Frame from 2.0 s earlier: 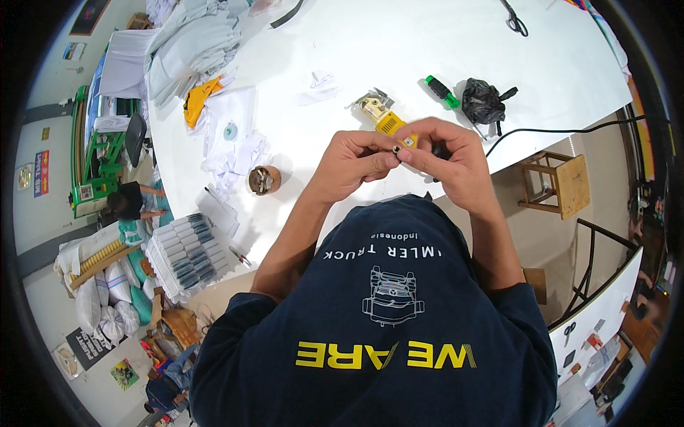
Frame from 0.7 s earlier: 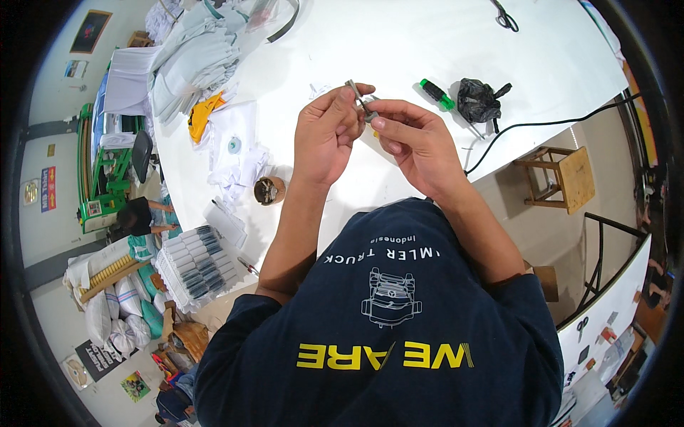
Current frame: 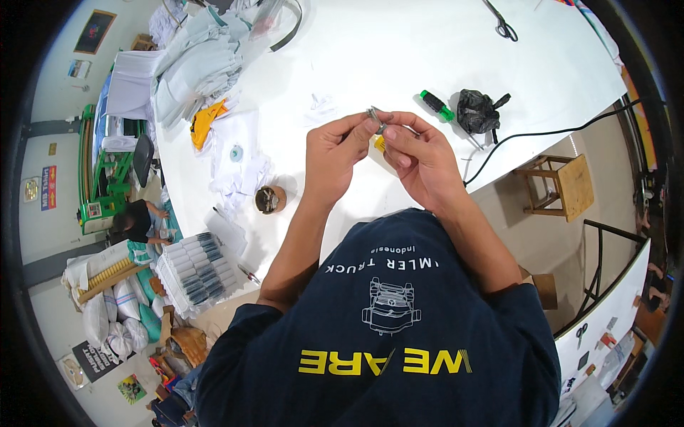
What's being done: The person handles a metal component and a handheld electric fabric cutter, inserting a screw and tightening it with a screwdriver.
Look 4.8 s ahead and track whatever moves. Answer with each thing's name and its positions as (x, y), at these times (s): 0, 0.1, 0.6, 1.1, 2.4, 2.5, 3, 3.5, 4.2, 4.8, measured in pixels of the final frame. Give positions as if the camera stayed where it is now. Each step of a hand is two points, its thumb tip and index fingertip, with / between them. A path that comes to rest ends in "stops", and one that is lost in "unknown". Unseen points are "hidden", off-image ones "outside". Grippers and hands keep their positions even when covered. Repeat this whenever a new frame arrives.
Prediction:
thin metal shaft with round grey head: (378, 124) (381, 127) (377, 136) (377, 144) (387, 152) (388, 151) (384, 151) (387, 145) stops
small silver metal sleeve: (373, 113) (372, 115) (373, 132) (375, 139) (383, 149) (385, 149) (380, 149) (386, 143) (390, 143) (390, 146)
left hand: (374, 121)/(381, 115) (376, 127)/(381, 117) (376, 143)/(378, 127) (375, 151)/(379, 131) (344, 144)/(341, 133) (346, 156)/(348, 150) (348, 169)/(352, 172) (356, 166)/(358, 166) (341, 162)/(347, 154) (342, 163)/(339, 158)
right hand: (391, 133)/(382, 117) (395, 132)/(382, 119) (390, 133)/(375, 130) (386, 138)/(373, 146) (392, 155)/(385, 146) (393, 155)/(385, 144) (389, 153)/(381, 144) (387, 149)/(378, 146) (388, 150)/(381, 144) (386, 155)/(381, 143)

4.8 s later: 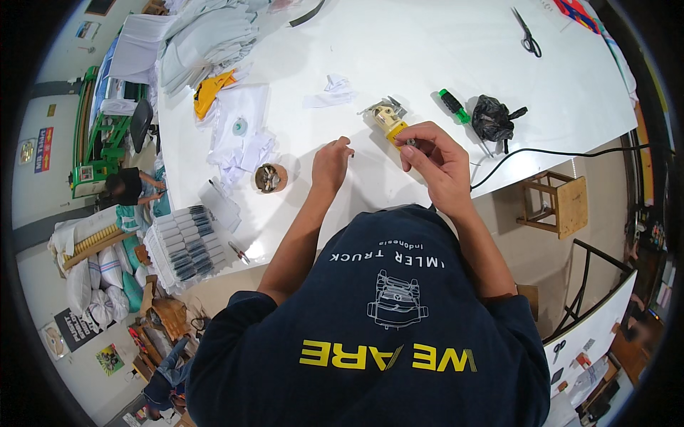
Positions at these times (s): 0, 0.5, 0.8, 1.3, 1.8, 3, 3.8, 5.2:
tiny dark screw: (352, 156) (352, 156) (352, 156) (354, 155) (379, 143) hidden hidden hidden
left hand: (349, 150)/(347, 145) (365, 136)/(362, 118) (353, 141)/(351, 127) (353, 159)/(355, 154) (375, 145)/(374, 137) (387, 158)/(394, 147) (340, 157)/(338, 148) (387, 155)/(394, 145)

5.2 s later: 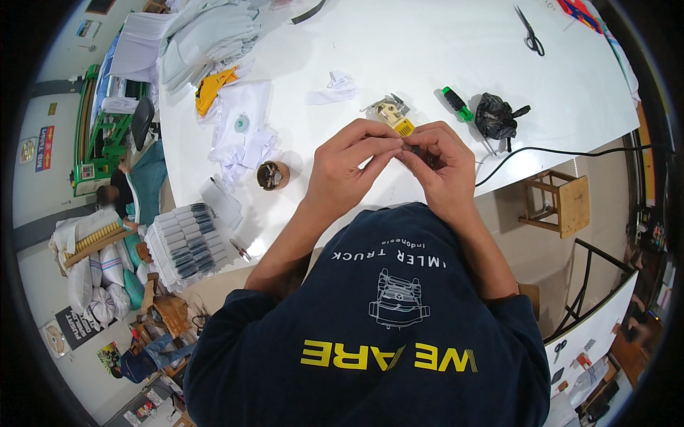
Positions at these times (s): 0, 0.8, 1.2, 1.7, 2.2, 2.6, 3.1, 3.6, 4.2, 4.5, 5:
thin metal shaft with round grey head: hidden (396, 141) (381, 130) (394, 143) (404, 156) (411, 164) (415, 172) (398, 163) stops
small silver metal sleeve: (405, 147) (407, 145) (425, 149) (433, 151) (428, 166) (425, 168) (423, 175) (417, 167) stops
left hand: (391, 153)/(398, 142) (398, 154)/(398, 139) (380, 144)/(381, 126) (396, 152)/(403, 136) (404, 167)/(414, 150) (409, 172)/(420, 157) (408, 176)/(420, 165) (406, 174)/(414, 160) stops
right hand: (401, 151)/(408, 144) (404, 157)/(412, 136) (425, 154)/(421, 129) (438, 154)/(437, 148) (436, 169)/(431, 155) (435, 170)/(430, 159) (432, 172)/(431, 164) (426, 175)/(422, 158) (429, 170)/(425, 156) (427, 162)/(422, 170) (433, 154)/(426, 182)

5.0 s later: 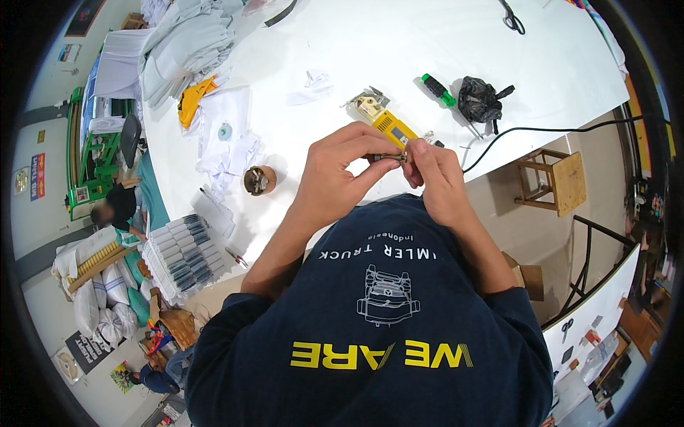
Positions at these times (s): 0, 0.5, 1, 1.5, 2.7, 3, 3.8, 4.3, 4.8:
thin metal shaft with round grey head: (379, 157) (380, 158) (379, 159) (379, 159) (379, 158) (380, 152) (370, 147) (380, 156) (379, 161)
small silver metal sleeve: (399, 158) (396, 158) (393, 159) (394, 159) (393, 157) (394, 153) (409, 146) (406, 156) (400, 157)
left hand: (391, 165)/(397, 151) (394, 163)/(399, 151) (391, 166)/(390, 149) (391, 166)/(390, 151) (393, 167)/(393, 150) (386, 163)/(389, 142) (370, 156)/(371, 138) (384, 165)/(383, 146) (385, 166)/(382, 153)
right hand: (412, 144)/(408, 173) (407, 149)/(405, 168) (410, 148)/(406, 165) (407, 150)/(403, 168) (405, 146)/(402, 166) (407, 146)/(401, 158) (420, 141)/(414, 151) (420, 152)/(405, 152) (416, 153)/(403, 149)

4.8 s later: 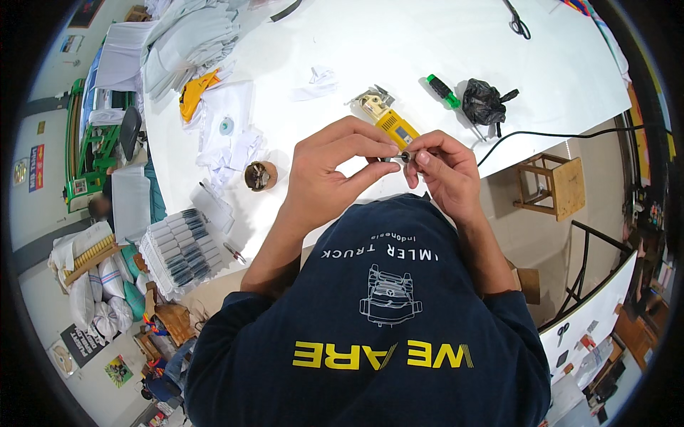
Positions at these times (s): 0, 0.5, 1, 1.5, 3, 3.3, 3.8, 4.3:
left hand: (392, 165)/(390, 152) (388, 167)/(390, 142) (392, 168)/(393, 148) (380, 155)/(386, 132) (383, 163)/(384, 141) stops
right hand: (422, 153)/(409, 149) (416, 161)/(407, 152) (411, 158)/(405, 151) (407, 153)/(402, 144) (411, 166)/(407, 155) (411, 153)/(408, 142) (413, 159)/(407, 151) (409, 160)/(408, 148)

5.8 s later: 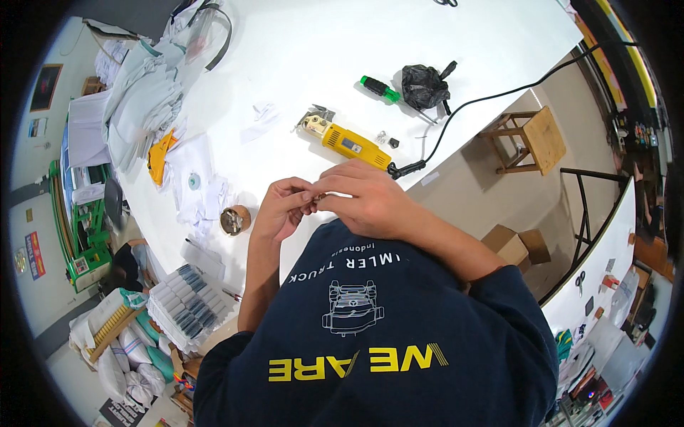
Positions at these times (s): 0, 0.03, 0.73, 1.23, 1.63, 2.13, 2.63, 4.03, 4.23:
green and black screwdriver: (383, 91) (383, 91) (383, 91) (383, 91) (383, 91) (383, 91) (383, 91) (376, 89) (373, 66)
thin metal shaft with round grey head: hidden hidden (318, 189) (323, 176) (324, 176) (330, 167) (328, 167) (303, 161) (297, 163)
small silver metal sleeve: (318, 197) (319, 197) (321, 188) (329, 176) (335, 176) (344, 165) (339, 167) (299, 157) (295, 160)
left hand: (306, 196)/(309, 189) (305, 196)/(308, 189) (312, 182)/(316, 178) (317, 179)/(318, 165) (323, 184)/(317, 165) (328, 182)/(320, 159) (324, 177)/(325, 156) (303, 165)/(302, 152) (299, 170)/(295, 154)
right hand: (327, 209)/(319, 205) (324, 213)/(316, 207) (335, 193)/(334, 184) (336, 187)/(335, 168) (336, 185)/(339, 174) (344, 175)/(345, 163) (343, 177)/(344, 160) (384, 99)/(394, 89) (373, 85)/(381, 76)

